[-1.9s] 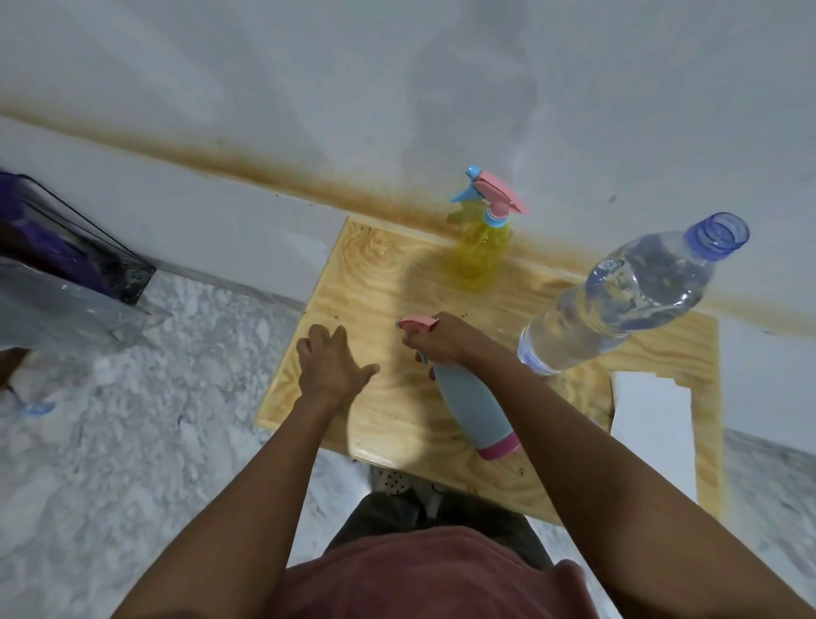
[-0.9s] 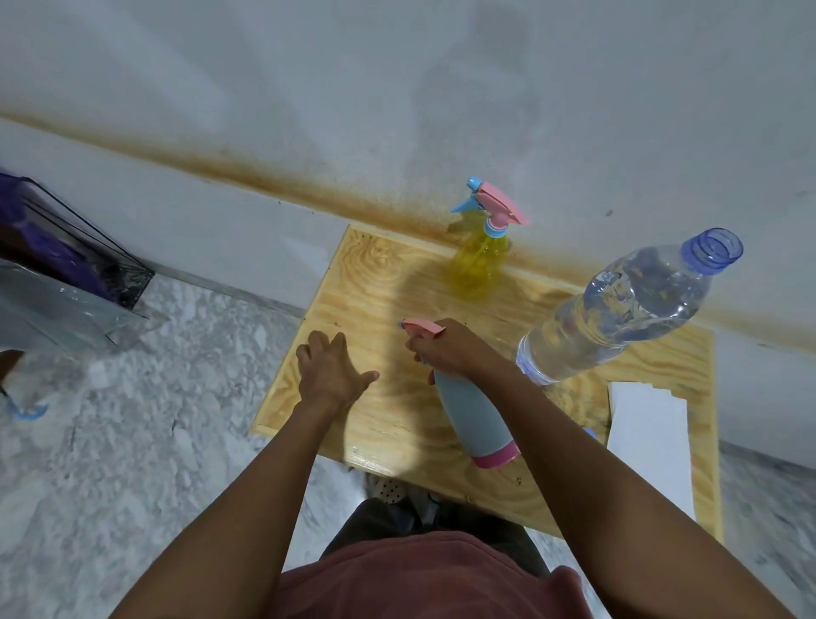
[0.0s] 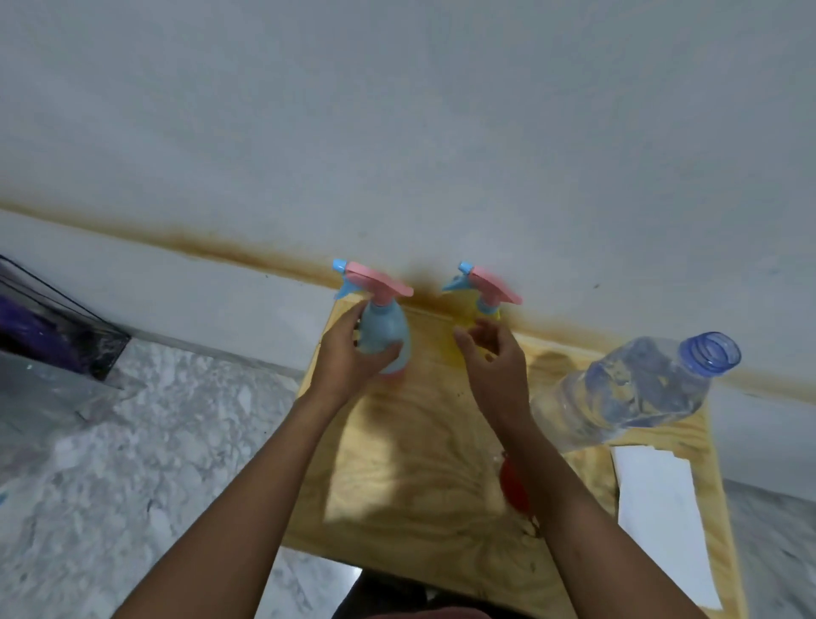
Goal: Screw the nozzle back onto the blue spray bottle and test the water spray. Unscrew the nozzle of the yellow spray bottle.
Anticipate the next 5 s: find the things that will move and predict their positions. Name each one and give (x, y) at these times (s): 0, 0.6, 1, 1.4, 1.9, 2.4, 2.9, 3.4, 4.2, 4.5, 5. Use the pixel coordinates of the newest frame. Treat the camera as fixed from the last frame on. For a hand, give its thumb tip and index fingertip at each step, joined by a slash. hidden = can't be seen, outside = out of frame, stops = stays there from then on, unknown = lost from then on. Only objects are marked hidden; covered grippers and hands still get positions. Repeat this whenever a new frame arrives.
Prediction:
blue spray bottle: (383, 327) (390, 304) stops
yellow spray bottle body: (472, 337) (472, 336) (471, 343) (443, 413) (448, 465) (463, 469) (466, 470) (458, 464) (445, 450) (443, 463) (444, 459)
pink and blue spray nozzle of the yellow bottle: (487, 286) (489, 289) (488, 295) (470, 332) (471, 355) (487, 372) (510, 360) (488, 361) (534, 333) (621, 309) (475, 370)
left hand: (401, 346)/(383, 309) (400, 320)/(382, 279) (420, 350)/(364, 301) (468, 429)/(445, 366) (469, 465)/(458, 391) (490, 472)/(484, 407) (499, 458)/(491, 406) (492, 462)/(480, 392) (472, 470)/(450, 418) (467, 480)/(439, 432) (469, 472)/(441, 417)
right hand: (457, 331)/(470, 321) (475, 306)/(489, 300) (474, 316)/(486, 307) (456, 377)/(465, 359) (451, 395)/(451, 392) (474, 409)/(489, 373) (492, 383)/(485, 371) (461, 391)/(488, 368) (521, 379)/(521, 354) (611, 355)/(600, 322) (485, 381)/(485, 378)

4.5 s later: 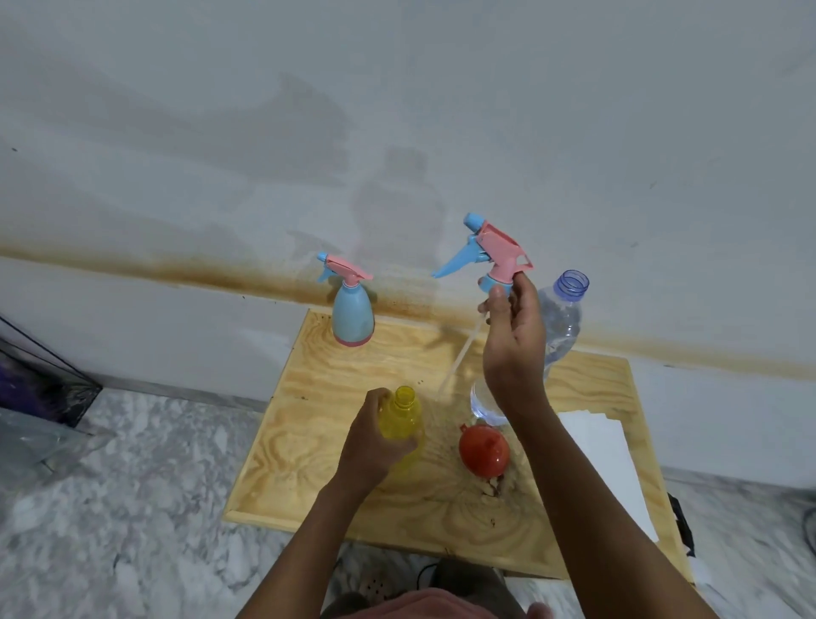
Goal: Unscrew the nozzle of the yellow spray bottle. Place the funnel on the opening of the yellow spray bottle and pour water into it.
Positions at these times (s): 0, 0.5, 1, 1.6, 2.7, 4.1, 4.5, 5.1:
pink and blue spray nozzle of the yellow bottle: (497, 251) (426, 351) (422, 373) stops
red funnel: (485, 451) (485, 451) (485, 451) (472, 443) (472, 424) (416, 386) stops
large clear water bottle: (551, 334) (551, 334) (551, 334) (551, 334) (551, 334) (551, 334) (551, 334) (532, 349)
left hand: (423, 435)/(396, 397) (424, 429)/(399, 388) (429, 427)/(406, 396) (427, 429)/(404, 397) (429, 425)/(406, 374) (391, 365)/(394, 367) (390, 367)/(392, 358) (391, 368)/(394, 358)
right hand: (499, 288)/(494, 271) (436, 359)/(437, 360) (430, 380)/(432, 384) (477, 416)/(481, 405) (491, 406)/(495, 387) (444, 377)/(439, 374) (491, 369)/(489, 361) (517, 334)/(567, 296)

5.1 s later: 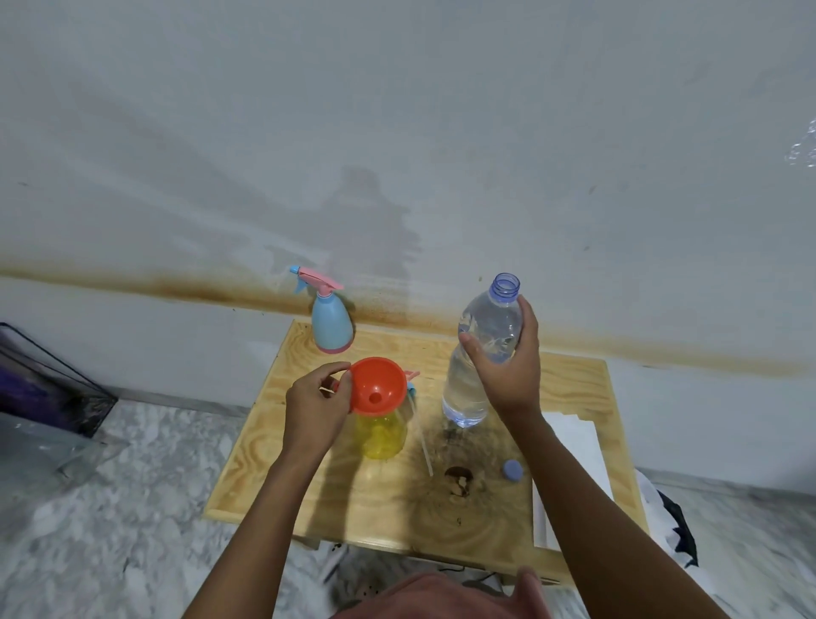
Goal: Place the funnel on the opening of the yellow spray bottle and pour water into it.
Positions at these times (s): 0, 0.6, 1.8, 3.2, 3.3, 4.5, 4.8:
large clear water bottle: (483, 350) (485, 348) (477, 420) (485, 484) stops
right hand: (463, 336)/(514, 299) (465, 331)/(507, 297) (449, 368)/(453, 315) (416, 424)/(411, 387) (417, 423)/(412, 390) (422, 419)/(418, 382) (420, 422)/(412, 385)

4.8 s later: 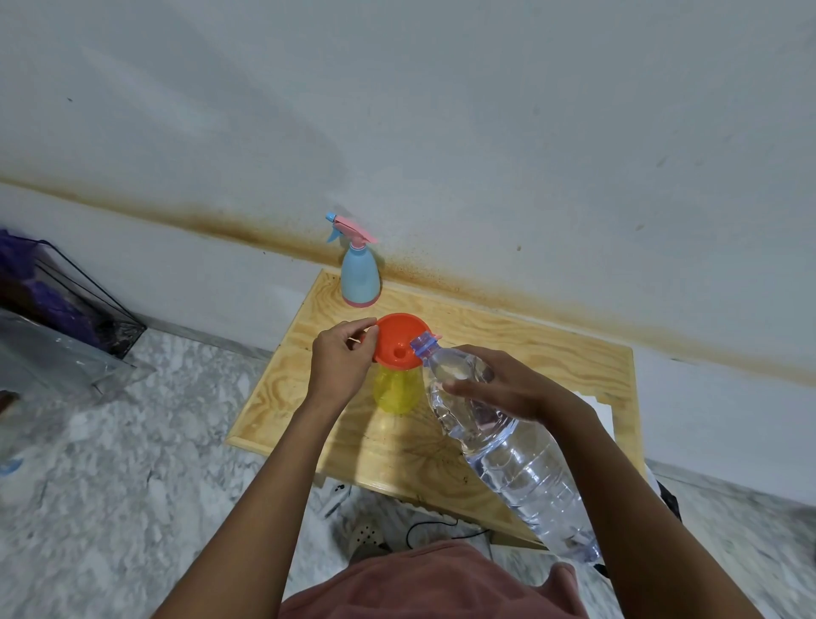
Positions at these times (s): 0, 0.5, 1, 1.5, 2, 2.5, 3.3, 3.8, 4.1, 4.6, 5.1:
red funnel: (400, 341) (401, 340) (400, 341) (404, 341) (405, 339) (403, 339) (405, 340) (408, 342) (456, 354) (468, 391) (465, 400)
large clear water bottle: (505, 445) (504, 445) (502, 445) (486, 408) (518, 325) (510, 303) (511, 294) stops
left hand: (372, 325)/(373, 315) (372, 327)/(373, 317) (373, 327)/(374, 317) (375, 325)/(376, 316) (377, 320)/(378, 313) (376, 321)/(377, 313) (378, 320)/(381, 314) (372, 336)/(379, 316) (408, 377)/(405, 344) stops
right hand: (446, 381)/(441, 345) (442, 382)/(437, 360) (441, 381)/(433, 357) (468, 364)/(468, 316) (518, 282)/(559, 251) (507, 265)/(550, 246) (437, 325)/(445, 318) (439, 334)/(435, 333) (479, 360)/(481, 353) (486, 413)/(488, 411) (487, 400)/(493, 396)

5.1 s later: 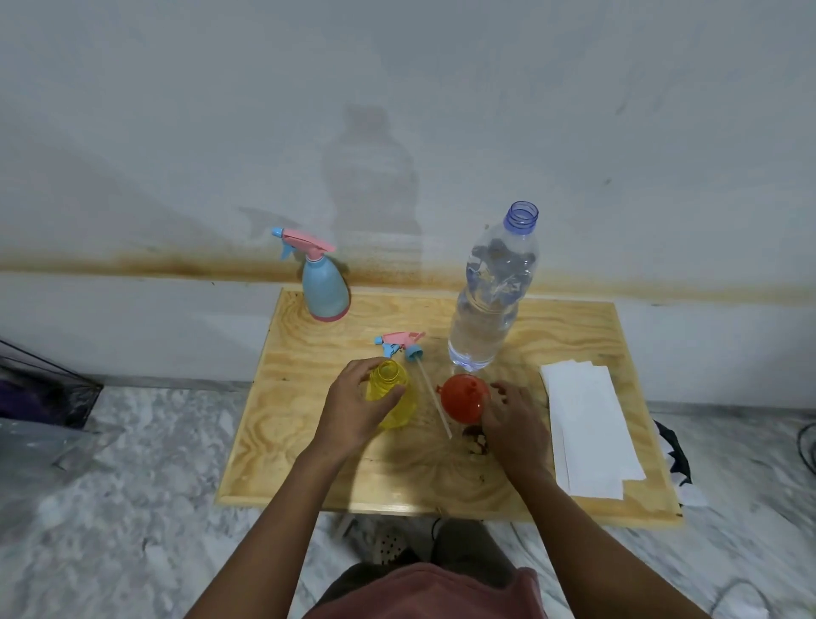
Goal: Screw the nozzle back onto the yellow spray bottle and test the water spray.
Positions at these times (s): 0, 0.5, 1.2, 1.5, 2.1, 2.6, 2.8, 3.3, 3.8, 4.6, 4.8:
yellow spray bottle body: (390, 393) (390, 392) (388, 392) (391, 392) (382, 385) (375, 381) (377, 378) (378, 367) (376, 358) (370, 350) (370, 350)
pink and blue spray nozzle of the yellow bottle: (400, 342) (396, 338) (394, 307) (418, 273) (411, 262) (370, 295) (366, 294) (360, 267) (361, 255) (353, 248) (333, 243)
left hand: (403, 388)/(390, 360) (406, 402)/(393, 365) (409, 401)/(385, 362) (410, 408)/(387, 366) (404, 396)/(386, 342) (407, 373)/(382, 324) (404, 370)/(375, 315) (406, 360)/(384, 306) (403, 349)/(386, 294) (399, 336)/(384, 283) (396, 335)/(380, 277)
right hand: (486, 392)/(491, 386) (409, 358)/(411, 353) (410, 328)/(413, 328) (425, 298)/(427, 281) (413, 282)/(414, 256) (380, 313)/(376, 292) (370, 318)/(380, 299) (383, 302)/(375, 283) (387, 285)/(375, 264) (359, 274)/(361, 252) (355, 275)/(369, 255)

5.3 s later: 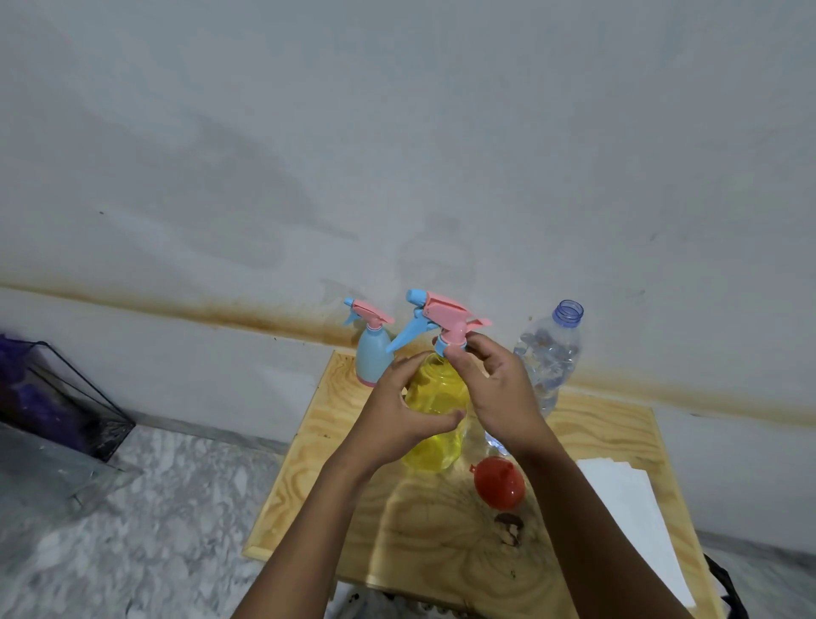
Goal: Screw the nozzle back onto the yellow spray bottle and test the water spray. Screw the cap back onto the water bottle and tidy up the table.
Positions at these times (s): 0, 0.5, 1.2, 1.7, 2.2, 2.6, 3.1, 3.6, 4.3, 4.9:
yellow spray bottle body: (433, 415) (445, 455) (479, 494) (485, 504) (487, 509) (490, 512) (451, 473) (432, 424) (414, 361) (418, 367)
pink and blue spray nozzle of the yellow bottle: (447, 318) (462, 351) (432, 402) (414, 423) (416, 425) (418, 423) (442, 396) (435, 365) (422, 332) (422, 328)
left hand: (462, 407)/(451, 353) (468, 455)/(467, 411) (384, 484)/(337, 469) (381, 490)/(327, 464) (378, 490)/(327, 464) (378, 489)/(327, 465) (459, 516)/(433, 433) (453, 443)/(429, 396) (433, 376)/(412, 356) (435, 382)/(407, 358)
right hand: (447, 344)/(436, 338) (431, 356)/(412, 345) (410, 413)/(401, 404) (403, 437)/(392, 428) (405, 440)/(406, 440) (407, 439)/(402, 434) (421, 402)/(418, 397) (427, 394)/(434, 380) (415, 350)/(426, 336) (441, 374)/(445, 361)

